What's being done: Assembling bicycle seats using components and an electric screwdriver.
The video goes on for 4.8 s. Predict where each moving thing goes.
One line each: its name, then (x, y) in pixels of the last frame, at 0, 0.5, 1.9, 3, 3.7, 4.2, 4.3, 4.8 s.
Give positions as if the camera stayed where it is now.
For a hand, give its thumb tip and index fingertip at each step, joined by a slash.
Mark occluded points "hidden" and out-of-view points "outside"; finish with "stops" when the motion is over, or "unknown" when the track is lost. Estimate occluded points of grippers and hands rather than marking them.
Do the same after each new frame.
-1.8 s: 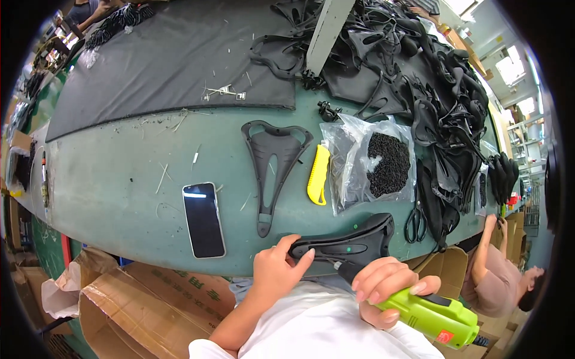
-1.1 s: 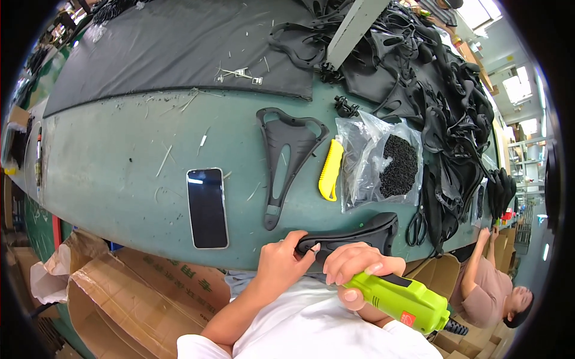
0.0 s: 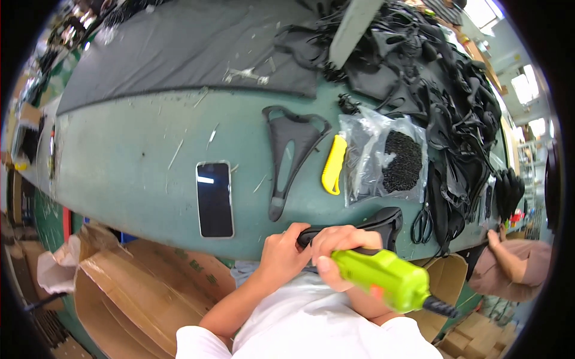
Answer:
green electric screwdriver: (377, 276) (479, 283) (461, 279) (466, 275) (440, 225) (437, 230) (446, 236) (448, 273)
black bicycle seat with green dot: (361, 233) (363, 247) (401, 254) (400, 251) (385, 253) (385, 253) (391, 253) (405, 256)
left hand: (315, 245)/(308, 229) (301, 249)/(291, 238) (380, 237)/(381, 235) (380, 235)/(382, 209) (372, 228)/(368, 214) (370, 226)/(367, 212) (376, 227)/(373, 212) (382, 169)/(380, 164)
right hand: (313, 260)/(339, 246) (451, 282)/(473, 259) (447, 252)/(455, 251) (448, 254)/(462, 248) (406, 216)/(427, 205) (406, 217)/(427, 208) (412, 231)/(433, 218) (424, 258)/(444, 249)

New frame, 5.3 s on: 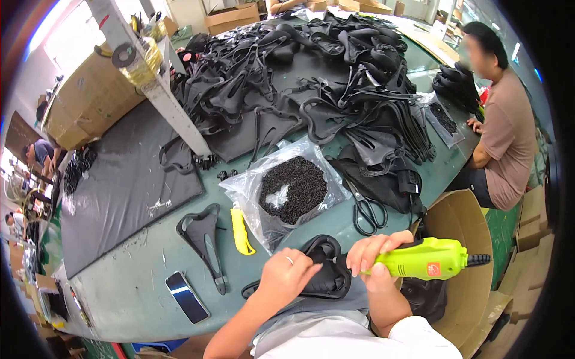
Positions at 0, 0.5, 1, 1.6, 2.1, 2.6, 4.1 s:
green electric screwdriver: (417, 259) (396, 266) (376, 255) (365, 249) (292, 295) (359, 257) (374, 284)
left hand: (317, 268)/(308, 267) (312, 261)/(302, 250) (308, 260)/(304, 248) (316, 248)/(302, 237) (319, 229)/(313, 212) (313, 202)/(303, 193) (299, 298)/(292, 295)
right hand: (364, 265)/(385, 243) (342, 269)/(364, 246) (326, 256)/(347, 236) (326, 284)/(329, 254) (301, 304)/(301, 282) (345, 283)/(344, 241) (339, 294)/(359, 267)

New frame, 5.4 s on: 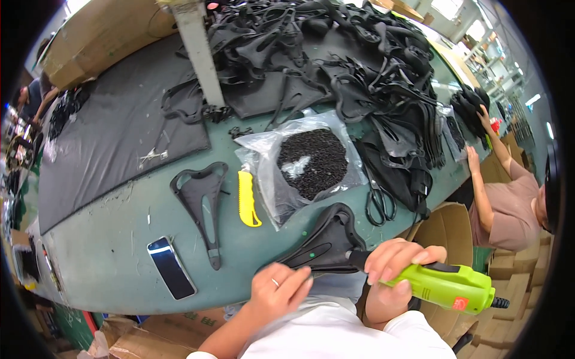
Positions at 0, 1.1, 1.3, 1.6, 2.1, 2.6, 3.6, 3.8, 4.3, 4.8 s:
green electric screwdriver: (436, 285) (454, 271) (448, 265) (446, 263) (440, 274) (454, 290) (430, 286) (435, 283) (428, 284) (423, 266)
left hand: (307, 279)/(309, 264) (301, 169)/(297, 167) (300, 168)/(293, 167) (349, 245)/(343, 241) (334, 266)/(326, 262) (340, 289)/(335, 242) (326, 278)/(336, 255) (329, 278)/(338, 256) (325, 280)/(338, 257) (329, 275)/(339, 253)
right hand: (393, 287)/(418, 256) (432, 262)/(441, 246) (425, 256)/(436, 238) (422, 251)/(431, 236) (412, 281)/(421, 250) (423, 290)/(438, 266) (386, 280)/(411, 261) (386, 279)/(413, 260) (383, 278)/(407, 259) (379, 265)/(397, 248)

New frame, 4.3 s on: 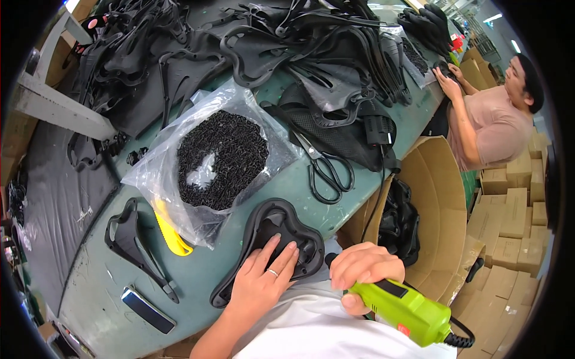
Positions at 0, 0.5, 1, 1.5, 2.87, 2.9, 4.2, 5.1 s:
green electric screwdriver: (400, 307) (395, 275) (414, 302) (410, 285) (396, 332) (389, 341) (419, 310) (384, 318)
black bicycle seat with green dot: (270, 246) (268, 245) (272, 259) (272, 259) (272, 259) (272, 259) (267, 254) (268, 251)
left hand: (290, 281)/(294, 255) (292, 276)/(293, 252) (268, 242)/(265, 235) (216, 168)/(209, 168) (236, 258)/(246, 267) (236, 261)/(250, 271) (306, 259)/(296, 261) (304, 263)/(300, 262)
right hand: (337, 299)/(366, 277) (332, 281)/(352, 258) (349, 307)/(379, 287) (357, 291)/(384, 265) (341, 338)/(363, 304) (346, 350)/(360, 314) (374, 322)/(395, 284) (317, 337)/(326, 321)

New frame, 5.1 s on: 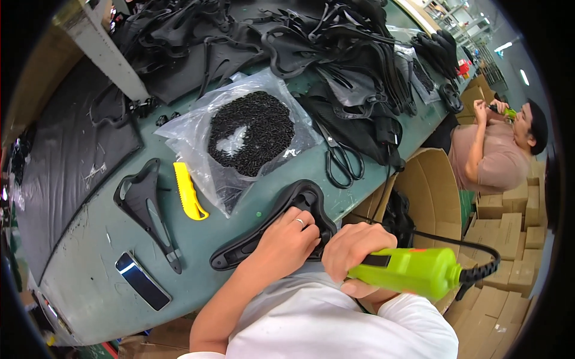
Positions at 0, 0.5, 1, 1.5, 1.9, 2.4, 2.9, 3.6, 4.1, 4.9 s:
green electric screwdriver: (402, 270) (429, 286) (402, 292) (375, 273) (344, 304) (340, 279) (392, 238) (421, 289) (404, 288) (434, 318)
left hand: (315, 241)/(312, 239) (275, 256)/(279, 259) (267, 274)/(276, 278) (253, 247)/(248, 247) (263, 247)/(255, 247) (258, 244)/(250, 244) (259, 255)/(251, 255) (292, 294)/(288, 290) (282, 319)/(282, 314) (259, 264)/(243, 236)
right hand: (337, 297)/(350, 275) (398, 310)/(414, 270) (377, 321)/(387, 277) (315, 284)/(338, 250) (280, 306)/(289, 282) (281, 296)/(286, 274) (343, 256)/(354, 215) (372, 316)/(386, 282) (359, 337)/(363, 300) (406, 351)/(426, 326)

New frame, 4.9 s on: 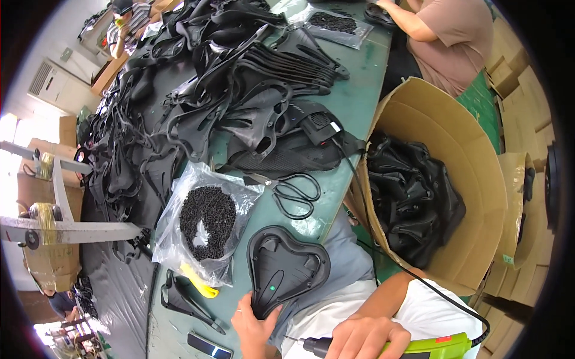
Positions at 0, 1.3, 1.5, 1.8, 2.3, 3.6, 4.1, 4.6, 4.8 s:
green electric screwdriver: (413, 349) hidden hidden hidden hidden (417, 238) (360, 143) (332, 127) (332, 131)
black bicycle seat with green dot: (280, 272) (369, 222) (387, 210) (107, 320) outside hidden hidden hidden hidden
left hand: (280, 306)/(252, 293) (410, 257)/(410, 241) (368, 249)/(360, 223) (168, 355)/(156, 337) (193, 339)/(174, 335) (159, 129)/(150, 123) (158, 109)/(145, 103) (145, 90)/(139, 92) (145, 86)/(138, 91)
right hand: outside outside/(392, 341) (410, 353)/(389, 358) (401, 344)/(373, 350) outside (445, 286)/(462, 206) (465, 172)/(448, 102) (450, 145)/(430, 85) (460, 164)/(442, 94)

